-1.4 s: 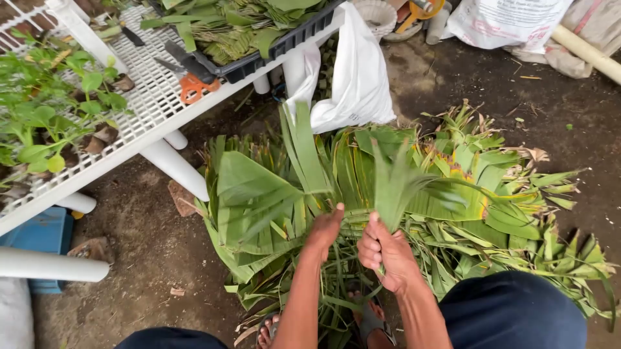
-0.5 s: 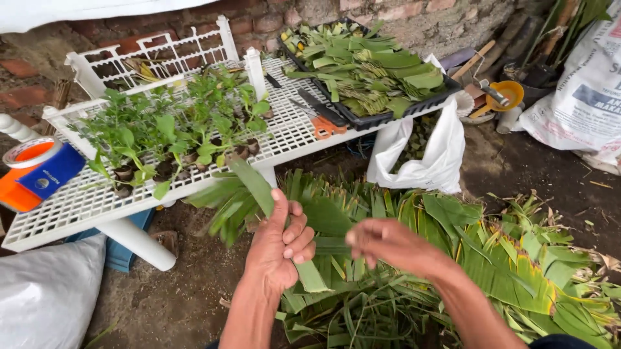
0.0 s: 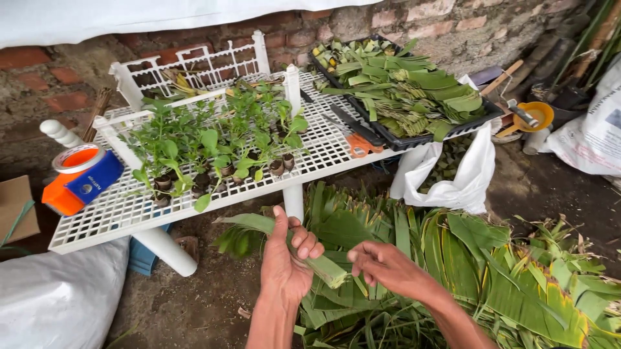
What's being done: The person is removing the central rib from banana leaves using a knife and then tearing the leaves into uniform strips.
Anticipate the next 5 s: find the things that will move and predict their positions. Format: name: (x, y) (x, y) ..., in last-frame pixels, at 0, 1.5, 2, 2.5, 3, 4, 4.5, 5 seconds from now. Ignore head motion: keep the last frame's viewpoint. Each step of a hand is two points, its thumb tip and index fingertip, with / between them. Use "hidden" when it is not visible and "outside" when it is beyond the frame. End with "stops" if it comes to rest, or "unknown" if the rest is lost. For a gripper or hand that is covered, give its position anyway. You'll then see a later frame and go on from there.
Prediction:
bundle of long banana leaf strips: (277, 231) (247, 242) (270, 225) (304, 207) (382, 220) (373, 239) (369, 239) (379, 239)
black-handled knife: (305, 96) hidden hidden (370, 187) (504, 276) (454, 306) (451, 315) (479, 284)
left hand: (270, 211)/(291, 224) (284, 247)/(279, 230) (291, 227)/(286, 212) (316, 202)/(316, 194) (401, 216)/(393, 207) (385, 231)/(384, 226) (384, 231)/(381, 227) (415, 244)/(405, 235)
right hand: (352, 260)/(352, 267) (308, 99)/(311, 96) (319, 102)/(319, 104) (380, 224)/(371, 218) (467, 280)/(449, 273) (447, 291)/(450, 256) (446, 287)/(445, 260) (451, 278)/(448, 268)

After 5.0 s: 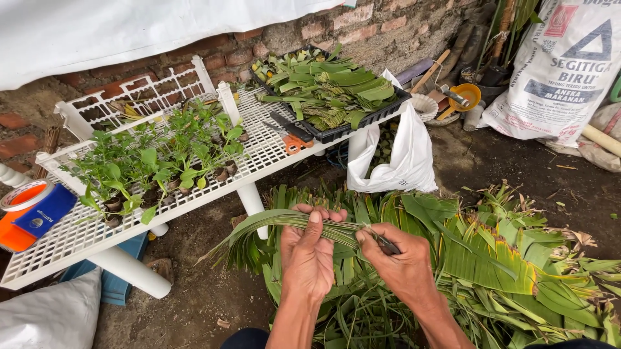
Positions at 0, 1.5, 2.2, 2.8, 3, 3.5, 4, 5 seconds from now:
bundle of long banana leaf strips: (291, 219) (297, 220) (299, 216) (303, 217) (301, 216) (293, 221) (290, 218) (306, 217)
black-handled knife: (382, 241) (371, 300) (371, 256) (378, 267) (394, 254) (377, 256) (345, 227) (392, 203)
left hand: (317, 216)/(311, 210) (311, 214)/(310, 210) (325, 216)/(319, 209) (323, 216)/(322, 211) (318, 215)/(316, 210) (292, 210)/(296, 207) (296, 212)/(301, 207) (334, 227)/(328, 206)
right hand: (361, 241)/(358, 233) (366, 255)/(361, 239) (365, 244)/(362, 227) (365, 248)/(374, 242) (376, 247)/(380, 241) (370, 266)/(375, 253) (345, 252)/(338, 250) (373, 224)/(378, 233)

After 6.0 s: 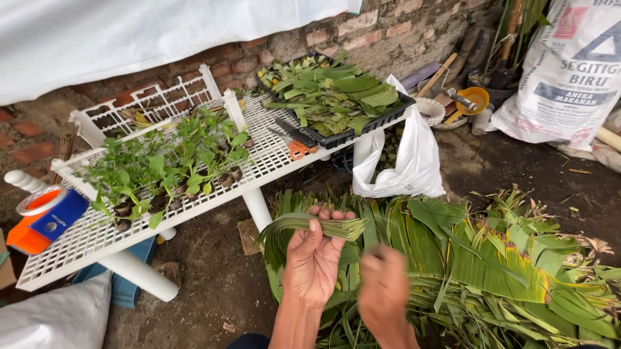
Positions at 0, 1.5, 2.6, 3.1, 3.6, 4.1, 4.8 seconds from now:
bundle of long banana leaf strips: (303, 222) (305, 222) (332, 223) (330, 239) (358, 253) (374, 283) (356, 265)
black-handled knife: (376, 251) (408, 256) (409, 252) (393, 270) (393, 268) (393, 277) (393, 288)
left hand: (314, 223)/(316, 211) (316, 223)/(317, 211) (361, 254)/(363, 232) (341, 238)/(341, 225) (363, 297)/(371, 296) (355, 310)/(359, 305) (356, 275)/(360, 275)
right hand: (369, 263)/(367, 252) (389, 272)/(385, 265) (388, 271)/(407, 281) (361, 292)/(371, 298) (365, 267)/(377, 267) (380, 268)/(383, 268) (403, 271)/(366, 281)

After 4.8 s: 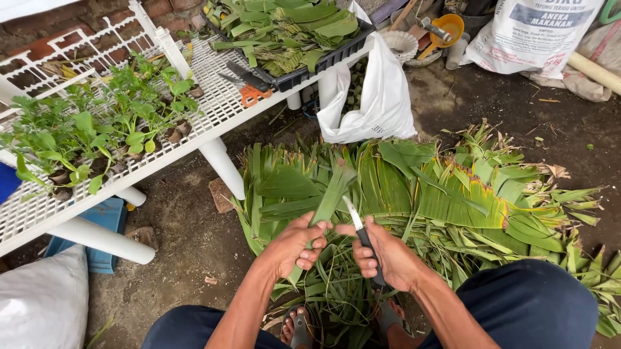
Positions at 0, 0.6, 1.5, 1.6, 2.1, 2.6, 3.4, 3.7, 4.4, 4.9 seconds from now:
bundle of long banana leaf strips: (325, 213) (320, 224) (305, 142) (305, 141) (310, 139) (318, 133) (327, 133) (326, 135) (325, 141) (321, 141)
black-handled knife: (362, 233) (351, 242) (326, 155) (327, 153) (333, 152) (337, 151) stops
left hand: (324, 223)/(330, 223) (322, 232)/(331, 228) (290, 151)/(312, 163) (288, 145)/(313, 164) (293, 147)/(310, 160) (289, 136)/(315, 167) (310, 147)/(322, 165) (309, 147)/(322, 165) (310, 148)/(321, 168) (302, 145)/(321, 168)
right hand: (370, 215)/(336, 229) (351, 230)/(325, 231) (327, 152)/(325, 150) (328, 149)/(325, 146) (334, 146)/(314, 134) (337, 147)/(324, 147) (345, 149)/(334, 145) (345, 148)/(324, 141) (348, 150)/(327, 134) (342, 147)/(320, 130)

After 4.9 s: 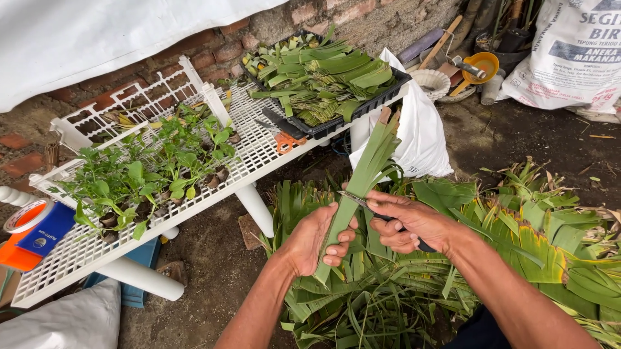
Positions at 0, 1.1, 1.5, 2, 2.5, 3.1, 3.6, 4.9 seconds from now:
bundle of long banana leaf strips: (353, 197) (353, 192) (351, 194) (347, 199) (345, 197) (343, 197) (327, 256) (348, 282)
black-handled knife: (374, 210) (370, 210) (370, 211) (368, 215) (363, 213) (347, 208) (331, 204) (400, 259)
left hand: (334, 201)/(354, 223) (317, 188)/(352, 220) (327, 197)/(349, 225) (339, 213)/(346, 224) (328, 202)/(346, 225) (316, 192)/(345, 224) (336, 214)/(350, 215) (362, 289)/(361, 284)
right hand: (375, 206)/(352, 187) (371, 208)/(353, 189) (371, 208)/(353, 188) (368, 210)/(349, 193) (363, 210)/(345, 191) (363, 213)/(347, 197) (367, 226)/(353, 211) (401, 238)/(409, 256)

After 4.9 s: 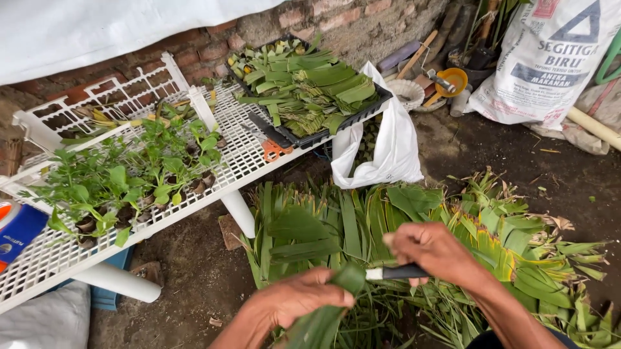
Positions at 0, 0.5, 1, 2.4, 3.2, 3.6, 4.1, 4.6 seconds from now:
bundle of long banana leaf strips: (335, 296) (339, 294) (345, 302) (380, 304) (400, 286) (366, 298) (360, 287) (375, 275)
black-handled knife: (384, 273) (382, 273) (372, 270) (380, 268) (407, 252) (374, 273) (373, 268) (391, 261)
stack of short banana leaf pieces: hidden hidden hidden (350, 241) (345, 260) (331, 238) (326, 221) (345, 236)
left hand: (349, 303)/(347, 297) (355, 293)/(354, 289) (359, 305)/(362, 297) (363, 251)/(372, 247) (326, 221)/(351, 233) (311, 225)/(332, 233) (323, 227)/(338, 235) (321, 226)/(342, 218)
right hand: (385, 253)/(392, 269) (389, 285)/(390, 295) (383, 283)/(380, 295) (365, 283)/(378, 296) (384, 268)/(387, 279) (354, 293)/(356, 284) (351, 291)/(353, 291) (365, 276)/(379, 287)

